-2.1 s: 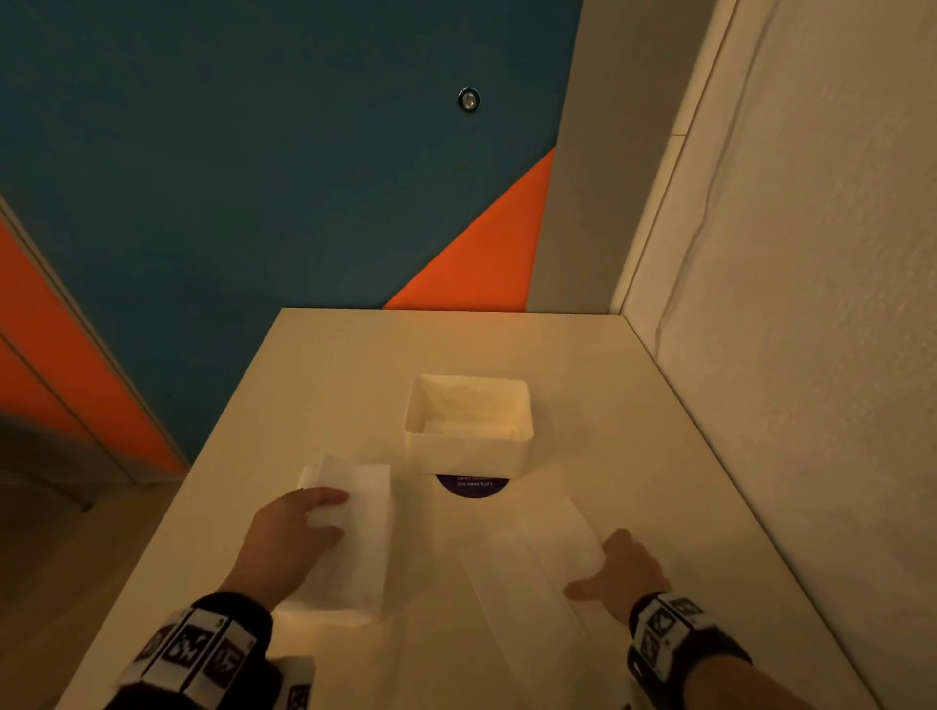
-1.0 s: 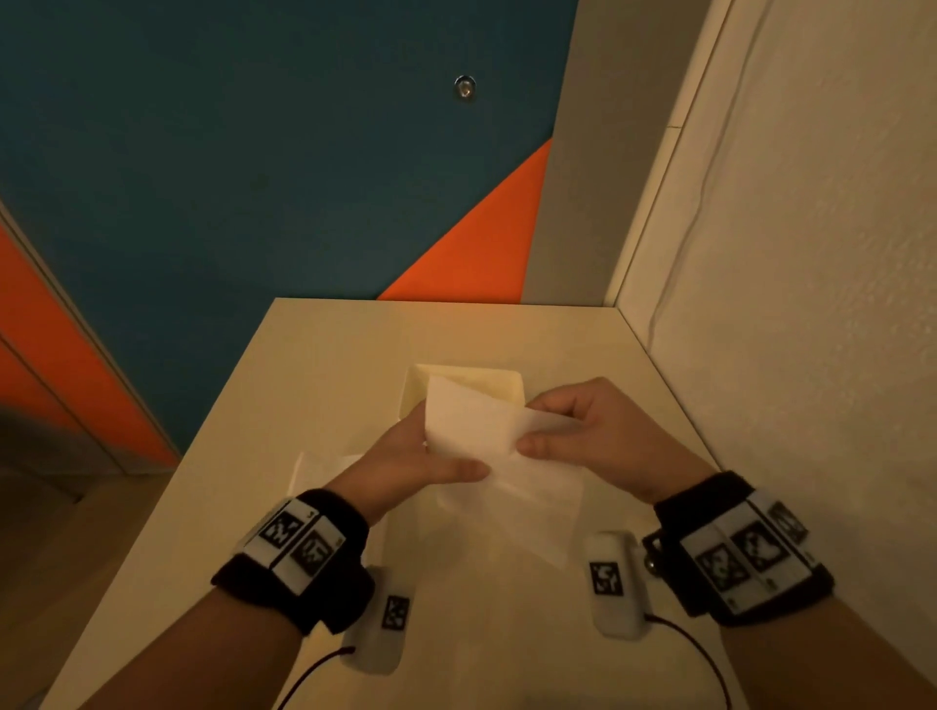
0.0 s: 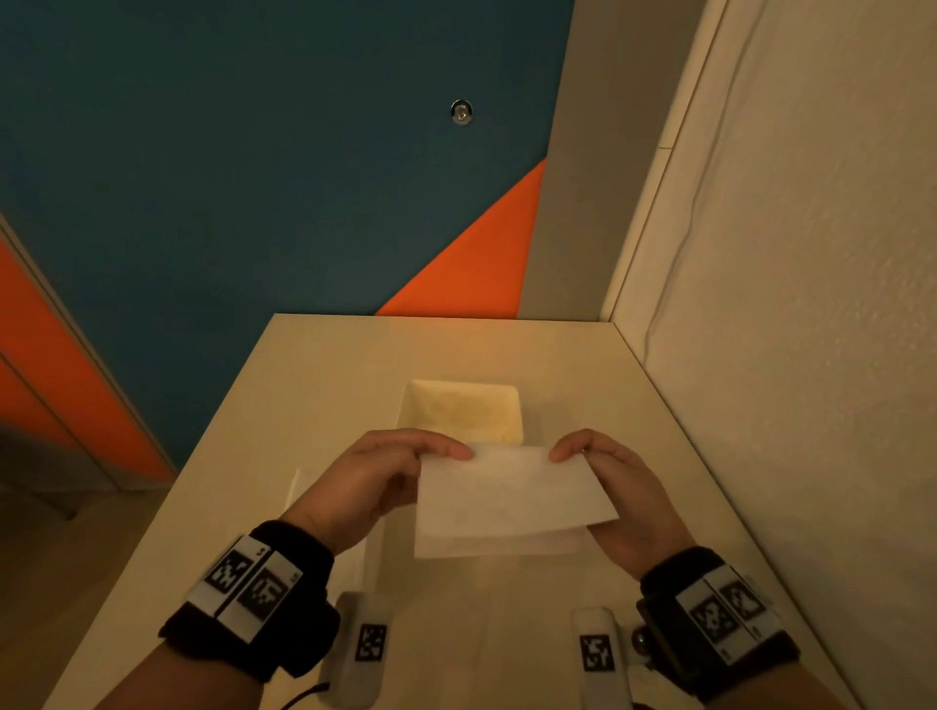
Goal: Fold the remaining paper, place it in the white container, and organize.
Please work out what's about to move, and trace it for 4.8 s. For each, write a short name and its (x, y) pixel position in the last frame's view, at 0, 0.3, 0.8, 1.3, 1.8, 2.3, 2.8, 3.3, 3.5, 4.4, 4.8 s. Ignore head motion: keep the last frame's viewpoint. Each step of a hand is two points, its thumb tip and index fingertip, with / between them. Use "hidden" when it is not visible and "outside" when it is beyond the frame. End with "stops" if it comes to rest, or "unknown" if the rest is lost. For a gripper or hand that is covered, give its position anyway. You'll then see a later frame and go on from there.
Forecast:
single white paper sheet: (508, 499) (500, 495) (441, 534) (328, 534) hidden hidden hidden hidden hidden hidden hidden
stack of folded white paper: (351, 553) (351, 553) (351, 553) (351, 553) (350, 543) (464, 543) (478, 546) (481, 547) (486, 552) (478, 548) (478, 548)
left hand: (434, 462)/(467, 461) (459, 480)/(469, 454) (438, 518)/(454, 485) (317, 523)/(316, 488) (357, 529)/(351, 503) (465, 521)/(447, 498) (461, 525)/(448, 519) (475, 520)/(454, 515) (492, 519)/(466, 508) (488, 512)/(486, 469) (471, 503)/(466, 469)
right hand: (572, 460)/(561, 467) (544, 470)/(553, 419) (473, 503)/(482, 444) (462, 535)/(466, 500) (448, 517)/(468, 504) (458, 524)/(470, 514) (473, 531)/(491, 518) (481, 520)/(495, 516) (491, 516)/(497, 516) (497, 476)/(501, 457) (534, 483)/(541, 440)

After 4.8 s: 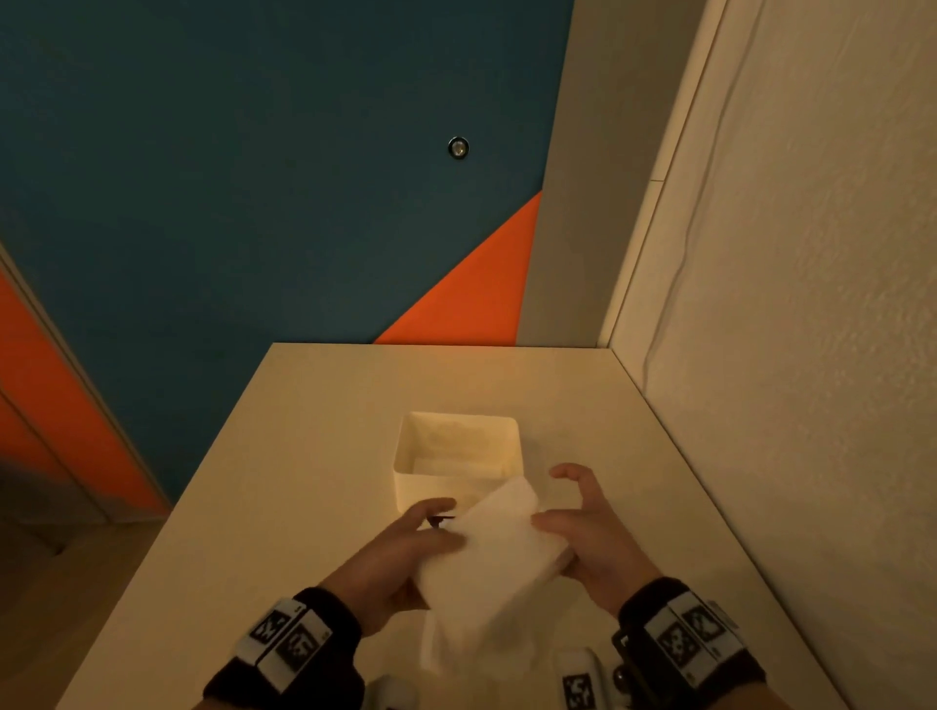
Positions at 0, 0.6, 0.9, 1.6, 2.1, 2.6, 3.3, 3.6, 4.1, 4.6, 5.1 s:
stack of folded white paper: (476, 656) (476, 656) (476, 656) (476, 656) (476, 656) (476, 656) (476, 656) (476, 656) (476, 592) (479, 595) (475, 586)
bundle of folded white paper: (490, 564) (475, 470) (455, 427) (470, 455) (474, 466) (469, 469) (464, 473) stops
left hand: (471, 547)/(465, 508) (440, 469)/(446, 474) (425, 437)/(437, 420) (450, 474)/(457, 451) (464, 475)/(462, 459) (450, 504)/(453, 498) (460, 500)/(454, 487) (453, 536)/(438, 539) (452, 579)/(440, 595) (484, 567)/(460, 571) (478, 529)/(476, 508)
right hand: (534, 523)/(541, 477) (517, 479)/(509, 476) (509, 452)/(485, 430) (514, 476)/(501, 461) (494, 464)/(508, 466) (485, 498)/(490, 497) (477, 460)/(482, 456) (511, 512)/(523, 527) (491, 579)/(499, 579) (485, 580)/(493, 590) (504, 506)/(506, 498)

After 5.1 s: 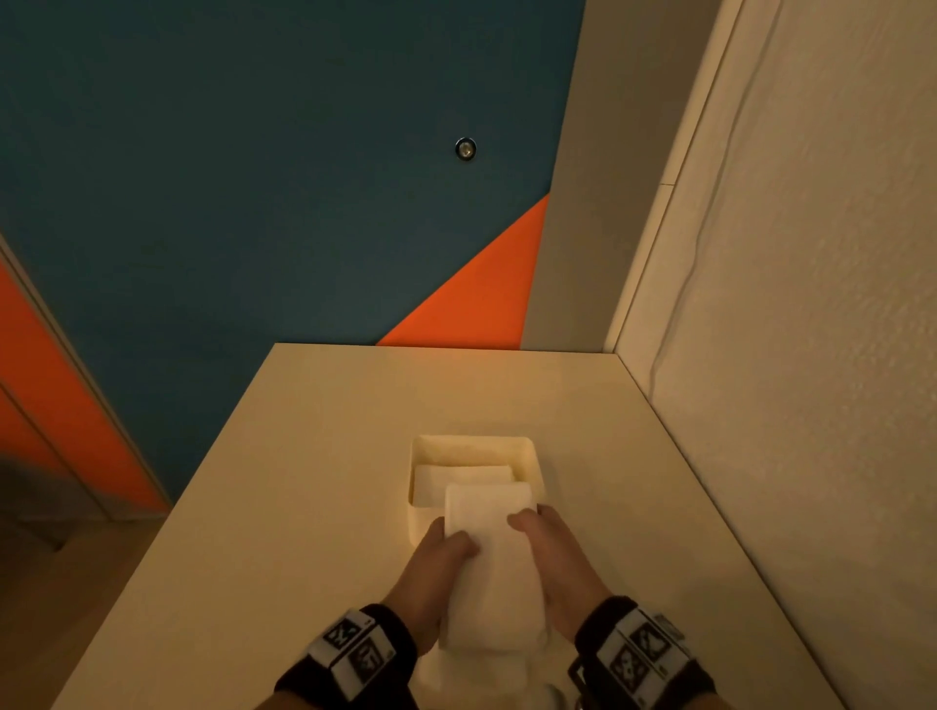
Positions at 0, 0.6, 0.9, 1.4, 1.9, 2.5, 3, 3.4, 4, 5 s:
stack of folded white paper: (476, 676) (476, 676) (476, 676) (476, 676) (476, 676) (476, 676) (476, 676) (484, 610) (482, 596) (495, 527)
bundle of folded white paper: (492, 568) (495, 569) (494, 494) (475, 456) (471, 470) stops
left hand: (480, 541)/(479, 518) (473, 589)/(483, 541) (448, 476)/(428, 432) (439, 463)/(451, 459) (459, 493)/(438, 492) (467, 504)/(469, 491) (455, 522)/(442, 501) (462, 589)/(447, 595) (474, 568)/(439, 560) (451, 501)/(451, 472)
right hand: (508, 517)/(510, 508) (534, 535)/(549, 496) (545, 507)/(537, 473) (525, 468)/(504, 452) (512, 490)/(503, 484) (480, 502)/(477, 484) (521, 493)/(527, 508) (486, 594)/(509, 603) (489, 592)/(499, 557) (539, 511)/(524, 491)

